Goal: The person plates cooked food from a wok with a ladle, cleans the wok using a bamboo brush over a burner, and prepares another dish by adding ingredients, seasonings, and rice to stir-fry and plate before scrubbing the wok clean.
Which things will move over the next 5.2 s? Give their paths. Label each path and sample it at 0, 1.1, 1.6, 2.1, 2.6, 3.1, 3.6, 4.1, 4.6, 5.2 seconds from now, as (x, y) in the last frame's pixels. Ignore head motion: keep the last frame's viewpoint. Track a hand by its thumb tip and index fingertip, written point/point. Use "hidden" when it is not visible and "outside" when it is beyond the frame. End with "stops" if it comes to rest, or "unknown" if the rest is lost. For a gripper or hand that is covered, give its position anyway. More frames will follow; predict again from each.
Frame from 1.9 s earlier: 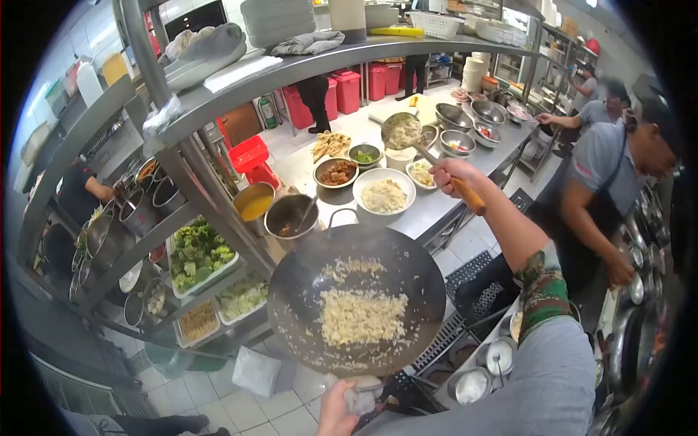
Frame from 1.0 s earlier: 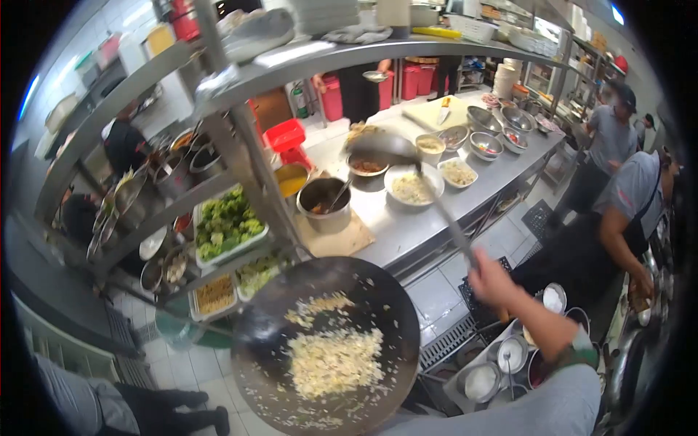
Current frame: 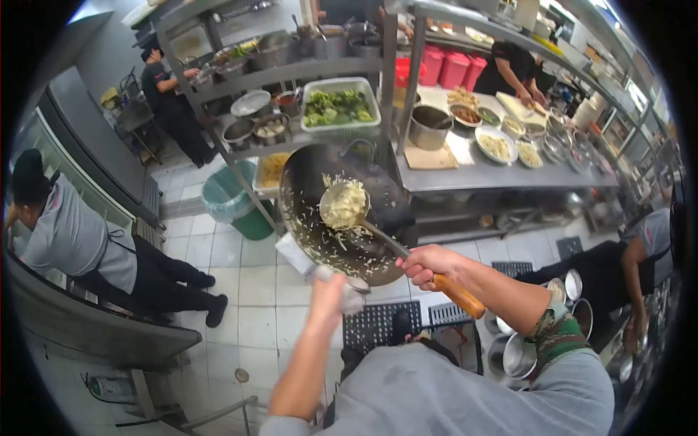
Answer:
large black wok: (347, 213) (454, 168) (479, 104) (458, 68) (462, 78) (564, 271) outside outside hidden hidden
steel ladle with wooden handle: (393, 243) (513, 143) (534, 105) (492, 105) (513, 116) (541, 380) hidden hidden hidden hidden
gray cloth rag: (344, 292) (427, 231) (456, 154) (437, 104) (441, 120) (489, 260) outside outside outside outside
left hand: (346, 281)/(352, 273) (443, 198)/(443, 202) (466, 126)/(472, 134) (442, 85)/(443, 86) (447, 97)/(451, 102) (515, 235)/(521, 244) outside outside outside outside
right hand: (406, 265)/(413, 267) (523, 173)/(524, 171) (559, 150)/(558, 131) (517, 136)/(511, 121) (517, 160)/(525, 141) (462, 392)/(478, 401) outside outside outside unknown

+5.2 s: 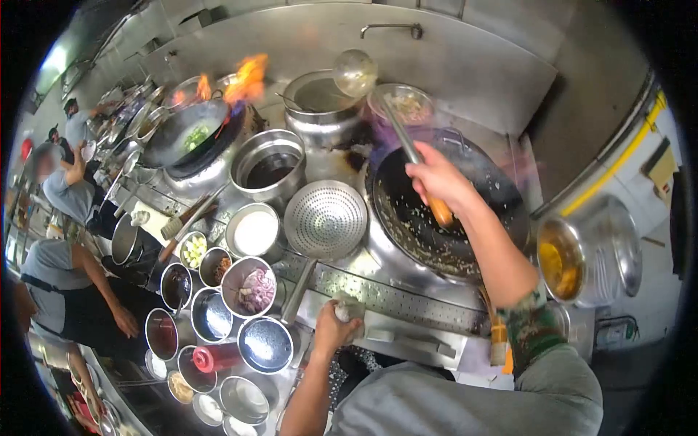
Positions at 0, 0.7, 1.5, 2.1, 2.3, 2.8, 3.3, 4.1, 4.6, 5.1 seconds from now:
steel ladle with wooden handle: (395, 125) (427, 110) (558, 262) (469, 132) (386, 106) (342, 114) (459, 147) (446, 242) (452, 232) (464, 236)
bamboo wok brush: (497, 332) (497, 332) (497, 332) (497, 332) (497, 332) (497, 332) (497, 332) (508, 312) (477, 215) (480, 215)
left hand: (360, 321)/(337, 302) (419, 297)/(409, 276) (460, 275)/(447, 272) (381, 365)/(371, 358) (399, 362)/(395, 348) (395, 359)/(394, 343) (399, 384)/(395, 362) (437, 255)/(425, 253) (430, 246)/(411, 239) (453, 249)/(426, 235)
right hand: (409, 169)/(406, 154) (449, 121)/(451, 125) (575, 330)/(573, 301) (501, 191)/(493, 165) (409, 134)/(405, 129) (352, 125)/(354, 124) (486, 147)/(481, 149) (504, 353)/(518, 335) (506, 241)/(503, 233) (511, 239)/(505, 232)

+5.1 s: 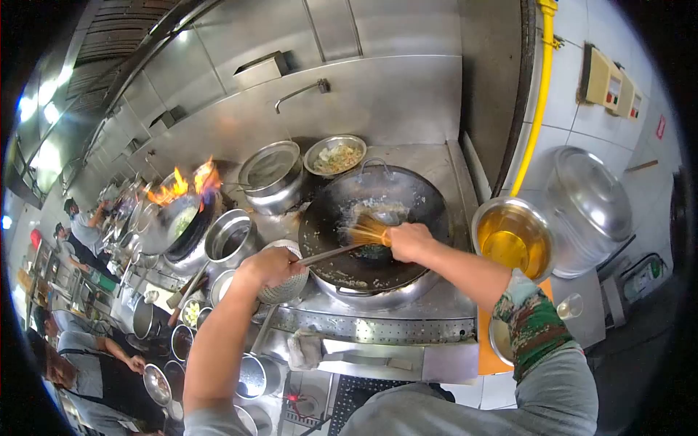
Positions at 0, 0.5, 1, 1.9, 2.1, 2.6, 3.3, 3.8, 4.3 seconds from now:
steel ladle with wooden handle: (327, 255) (319, 241) (322, 232) (295, 242) (286, 230) (295, 234) (309, 233) (348, 236) (496, 263)
bamboo wok brush: (373, 232) (374, 229) (376, 224) (392, 190) (389, 233) (382, 185) (404, 183) (475, 182) (424, 187)
left hand: (310, 267)/(299, 262) (296, 255)/(285, 253) (287, 242)/(279, 238) (243, 277)/(244, 271) (241, 260)/(244, 257) (265, 276)/(260, 268) (287, 295)/(280, 288) (347, 283)/(341, 292) (494, 285)/(480, 285)
right hand: (401, 243)/(397, 239) (405, 242)/(405, 240) (401, 244)/(401, 240) (416, 220)/(416, 196) (420, 252)/(408, 232) (425, 226)/(422, 199) (443, 206)/(441, 191) (504, 201)/(500, 194) (458, 222)/(457, 195)

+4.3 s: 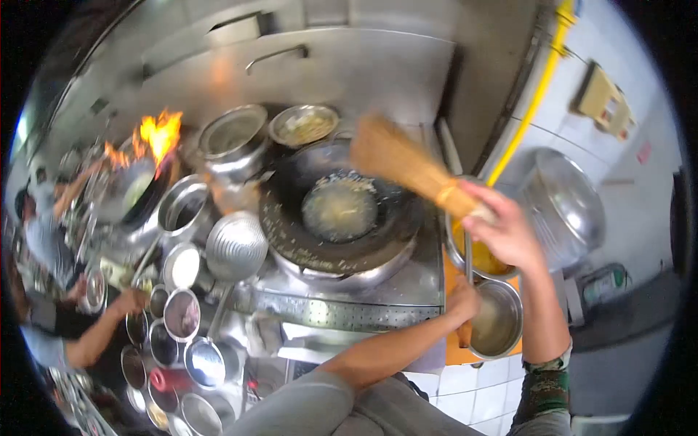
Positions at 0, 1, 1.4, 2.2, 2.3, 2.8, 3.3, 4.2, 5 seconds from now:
steel ladle with wooden handle: (469, 256) (497, 226) stops
gray cloth rag: (264, 334) (264, 334) (264, 334) (264, 334) (264, 334) (264, 334) (264, 334) (287, 301) (311, 279)
bamboo wok brush: (417, 172) (352, 189) (339, 182) (341, 228) (338, 250) (379, 242) (354, 239) (306, 224) (350, 243)
left hand: (478, 284)/(462, 282) (333, 343)/(344, 340) (302, 375)/(302, 371) (333, 280)/(321, 279) (336, 277)/(324, 277) (287, 322)/(274, 301) (258, 341)/(236, 329) (274, 286)/(283, 287) (313, 265)/(325, 267)
right hand: (467, 220)/(465, 188) (385, 205)/(378, 186) (376, 196)/(366, 180) (380, 245)/(372, 224) (382, 265)/(374, 243) (419, 252)/(416, 233) (389, 250)/(384, 224) (337, 252)/(341, 230) (382, 262)/(382, 242)

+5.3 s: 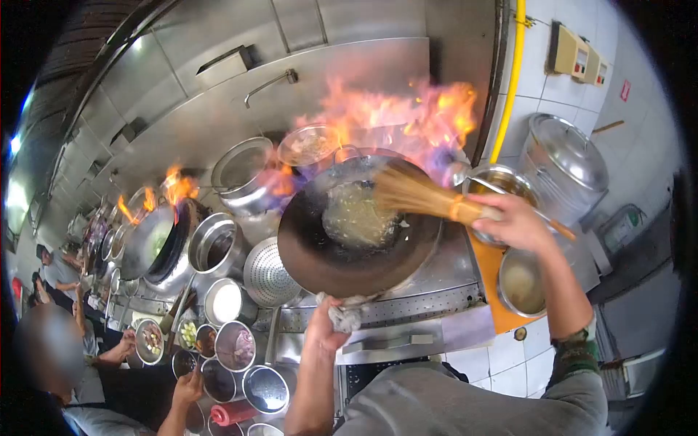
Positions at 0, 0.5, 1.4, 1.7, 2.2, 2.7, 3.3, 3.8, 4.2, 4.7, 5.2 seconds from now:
large black wok: (360, 227) (264, 192) (255, 106) (265, 135) (354, 190) (353, 215) (362, 215) (364, 215) (364, 215) (389, 226) (405, 219)
gray cloth rag: (344, 316) (262, 258) (251, 115) (252, 165) (308, 268) (322, 292) (373, 297) (320, 348) (331, 361) stops
bamboo wok brush: (433, 199) (487, 260) (506, 270) (508, 253) (446, 160) (452, 159) (373, 170) (387, 160) (417, 144) (486, 349) hidden
left hand: (339, 300)/(350, 291) (254, 241)/(260, 240) (264, 118)/(245, 125) (244, 150)/(247, 148) (316, 264)/(316, 257) (340, 292)/(334, 280) (361, 276)/(365, 275) (327, 344)/(312, 338) (378, 298)/(359, 280) (425, 321)/(410, 315) unknown
right hand: (478, 227)/(472, 201) (512, 304)/(516, 278) (500, 341)/(503, 326) (503, 337)/(510, 315) (456, 206)/(462, 189) (464, 198)/(465, 180) (395, 203)/(398, 185) (403, 198)/(408, 186) (436, 182)/(439, 160) (492, 328)/(500, 308) unknown

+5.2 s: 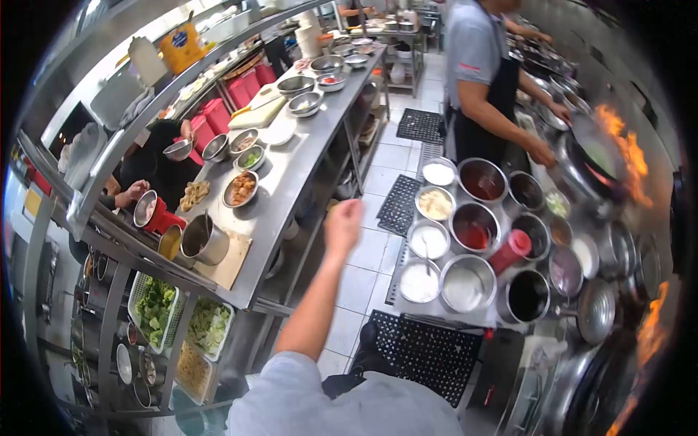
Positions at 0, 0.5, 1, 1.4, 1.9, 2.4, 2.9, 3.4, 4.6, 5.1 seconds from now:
steel bowl for fried chicken: (241, 189) (234, 189) (223, 238) (212, 263) (210, 279) (238, 277) (494, 299) (624, 333) hidden (299, 151)
small steel bowl for green vegetables: (250, 158) (250, 158) (250, 158) (250, 156) (238, 194) (301, 177) (637, 329) (620, 371) hidden (295, 156)
white square dish: (244, 166) (244, 166) (244, 166) (244, 166) (232, 205) (246, 180) stops

